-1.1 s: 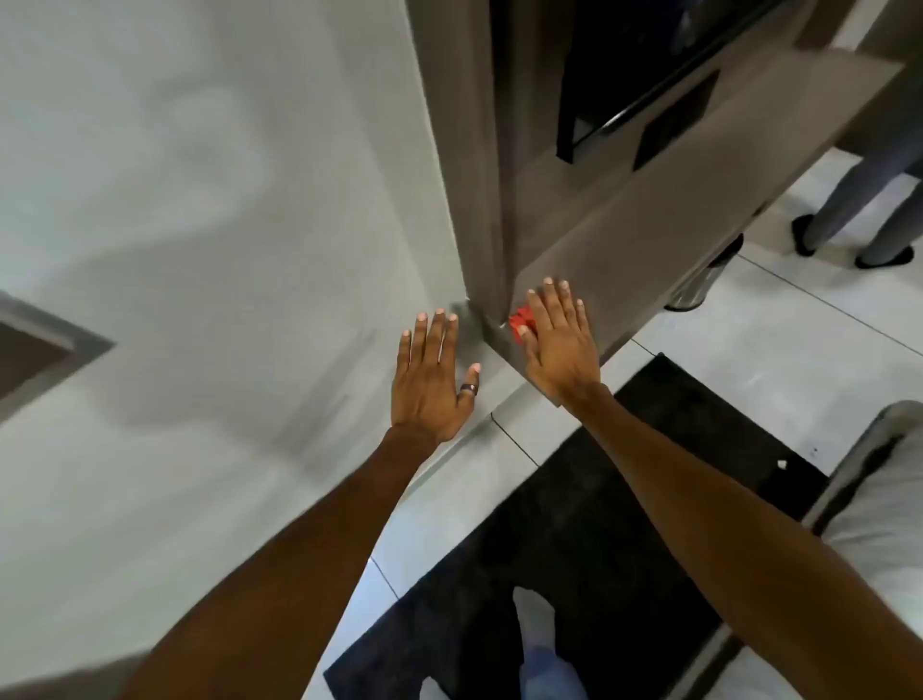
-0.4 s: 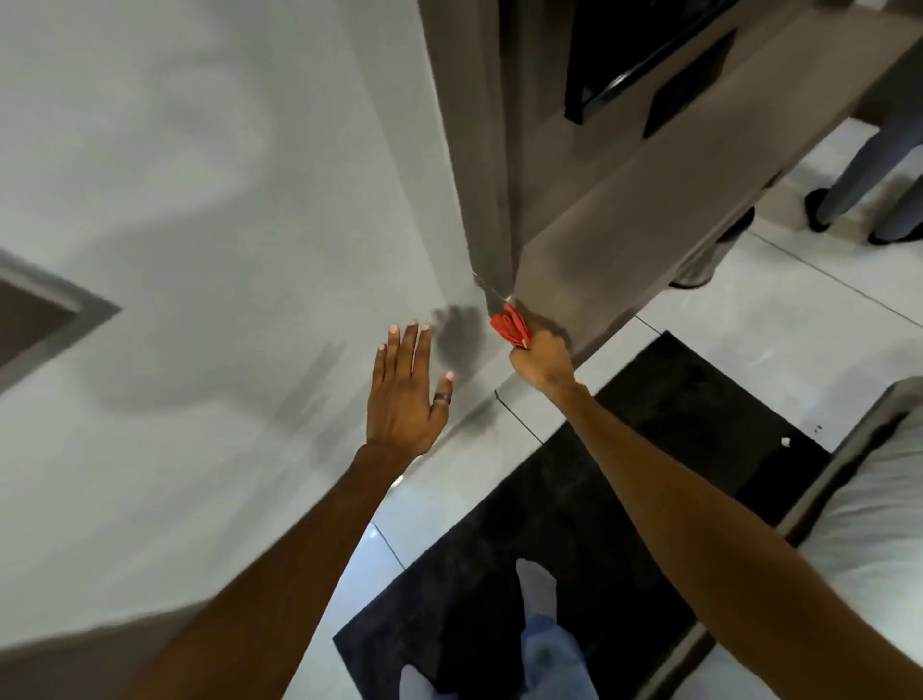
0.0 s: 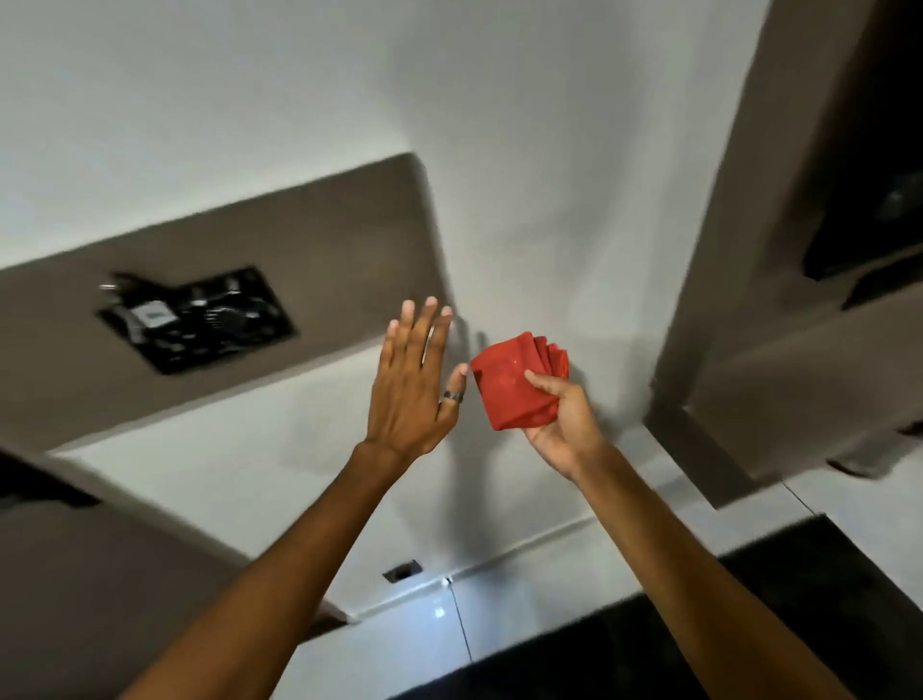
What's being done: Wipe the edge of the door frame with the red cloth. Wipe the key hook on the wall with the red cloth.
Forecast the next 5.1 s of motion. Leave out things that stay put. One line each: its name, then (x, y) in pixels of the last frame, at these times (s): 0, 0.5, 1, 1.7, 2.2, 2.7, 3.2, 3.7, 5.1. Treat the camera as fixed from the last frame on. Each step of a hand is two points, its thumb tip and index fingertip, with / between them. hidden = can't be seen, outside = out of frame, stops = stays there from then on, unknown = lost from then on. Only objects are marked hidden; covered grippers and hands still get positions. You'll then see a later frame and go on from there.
red cloth: (518, 380) (219, 294) (215, 295) (208, 318) (205, 306) (216, 287) (197, 275) (208, 295) (261, 332)
left hand: (458, 360)/(438, 307) (62, 331)/outside (74, 326)/(6, 275) (74, 325)/(6, 276) (79, 327)/(10, 277) (78, 328)/(7, 281) (67, 327)/outside (72, 326)/(3, 276) (78, 333)/(8, 283)
right hand: (520, 376)/(518, 351) (199, 337)/(192, 266) (193, 319)/(182, 270) (180, 330)/(179, 289) (172, 314)/(176, 284) (199, 313)/(176, 274) (161, 284)/(163, 247) (178, 308)/(176, 269) (238, 348)/(235, 319)

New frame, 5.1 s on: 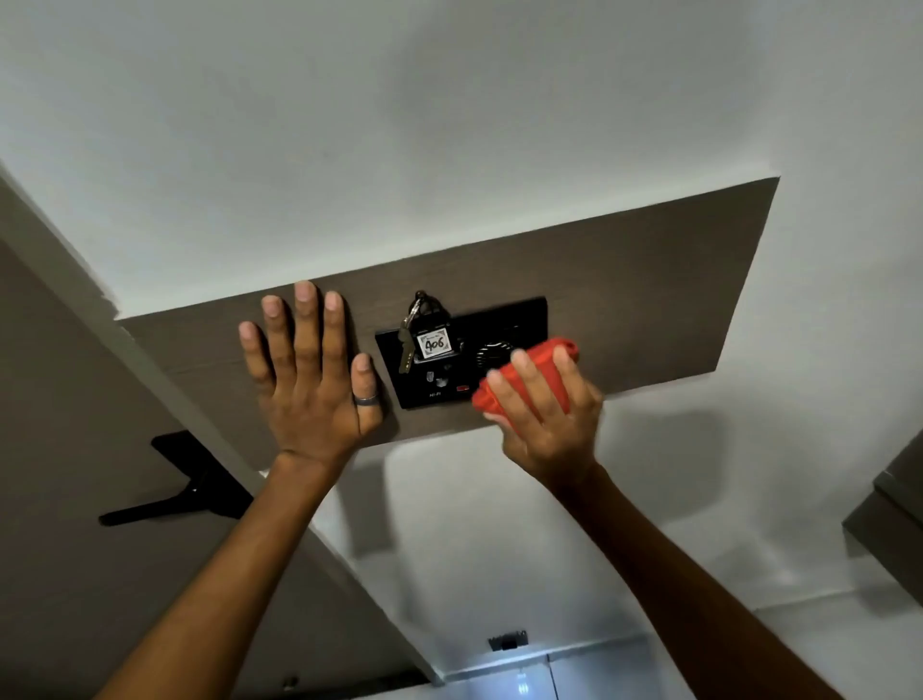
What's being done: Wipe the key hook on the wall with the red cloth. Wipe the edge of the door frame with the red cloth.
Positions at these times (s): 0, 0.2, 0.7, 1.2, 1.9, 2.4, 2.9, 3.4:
red cloth: (526, 375) (552, 405) (426, 362) (432, 367) (509, 341) (726, 468) outside outside
left hand: (354, 355)/(320, 296) (357, 351)/(323, 292) (357, 351)/(318, 295) (353, 351)/(320, 293) (349, 347)/(314, 289) (606, 464)/(606, 401) outside/(905, 496) outside
right hand: (498, 389)/(501, 357) (533, 414)/(538, 381) (381, 383)/(392, 330) (387, 397)/(391, 346) (478, 364)/(483, 308) (773, 441)/(739, 441) outside outside

